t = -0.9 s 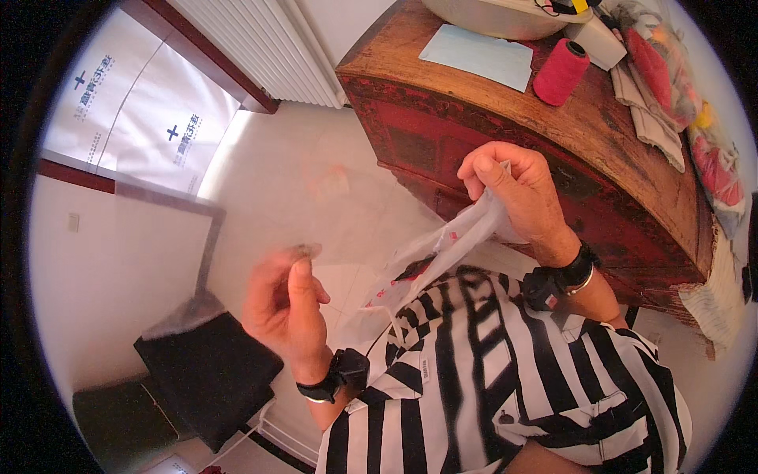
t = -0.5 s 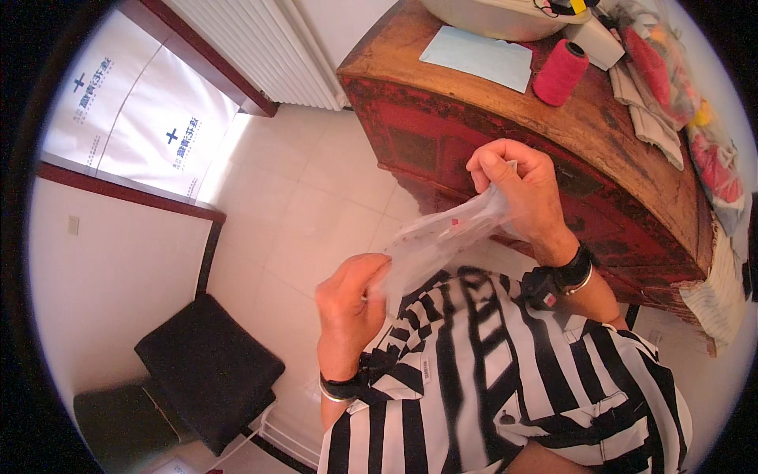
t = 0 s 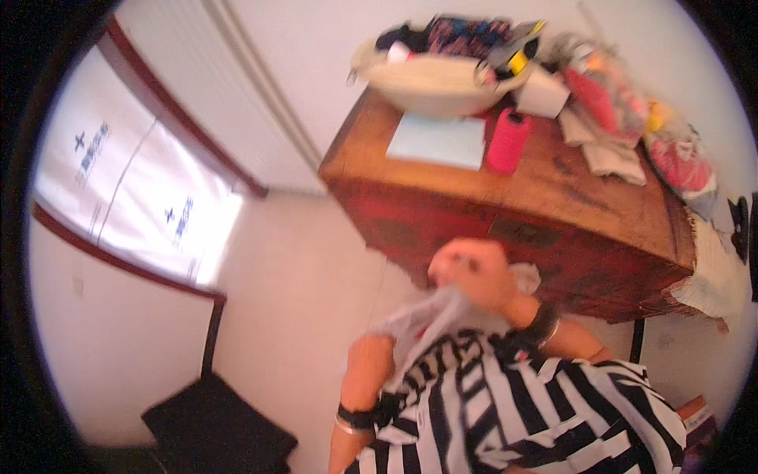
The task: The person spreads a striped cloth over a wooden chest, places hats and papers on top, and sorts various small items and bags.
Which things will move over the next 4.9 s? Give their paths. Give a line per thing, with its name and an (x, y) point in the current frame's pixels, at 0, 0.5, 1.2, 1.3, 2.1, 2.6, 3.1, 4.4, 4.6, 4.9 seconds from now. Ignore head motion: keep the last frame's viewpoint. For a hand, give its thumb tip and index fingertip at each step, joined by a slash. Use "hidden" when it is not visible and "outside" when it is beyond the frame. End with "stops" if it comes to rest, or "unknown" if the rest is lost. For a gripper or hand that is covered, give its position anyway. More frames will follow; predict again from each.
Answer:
white plastic bag with red print: (429, 320) (449, 311) (470, 312) (471, 310) (520, 301) (470, 264) (439, 273) (467, 265) (447, 273) (445, 279)
left hand: (384, 352)/(386, 351) (410, 336)/(407, 334) (422, 332)/(415, 309) (435, 336)/(419, 292) (462, 299)/(474, 291) (409, 206)/(395, 184) (379, 191)/(358, 172) (420, 189)/(388, 173) (397, 202)/(361, 181) (390, 202)/(356, 173)
right hand: (439, 262)/(436, 269) (437, 275)/(431, 280) (481, 267)/(475, 272) (483, 268)/(475, 271) (565, 286)/(555, 278) (664, 251)/(663, 251) (666, 226)/(665, 226) stops

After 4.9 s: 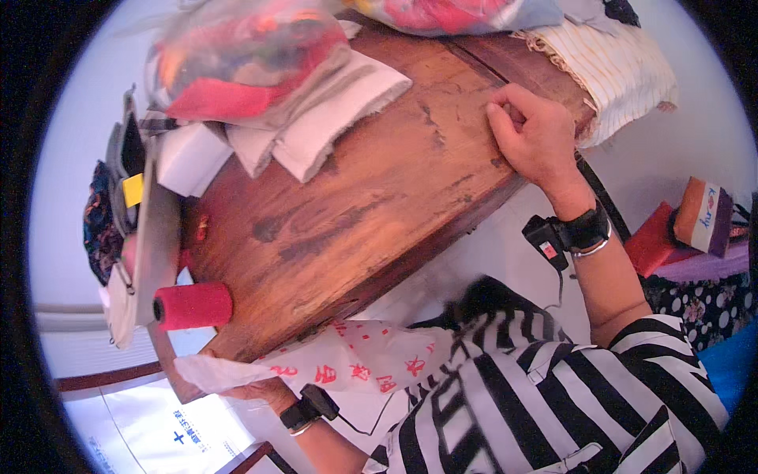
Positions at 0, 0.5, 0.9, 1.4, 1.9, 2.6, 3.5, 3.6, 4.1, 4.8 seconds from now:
white plastic bag with red print: (332, 361) (326, 354) (333, 367) (330, 363) (320, 350) (324, 342) (313, 336) (321, 334) (318, 341) (279, 433)
red thread spool: (193, 306) (193, 306) (193, 306) (193, 306) (193, 306) (183, 293) (206, 241) stops
left hand: (230, 371)/(197, 368) (228, 355)/(200, 359) (228, 376)/(196, 364) (231, 368)/(204, 362) (230, 358)/(212, 346) (236, 356)/(213, 347) (234, 351)/(204, 347) (231, 357)/(202, 349) (224, 358)/(205, 351) (270, 473)/(272, 467)
right hand: (495, 108)/(498, 106) (488, 107)/(493, 104) (493, 104)/(497, 103) (496, 101)/(502, 100) (493, 97)/(495, 97) (213, 309)/(197, 260) (252, 255)/(237, 206) (297, 251)/(282, 215) unknown

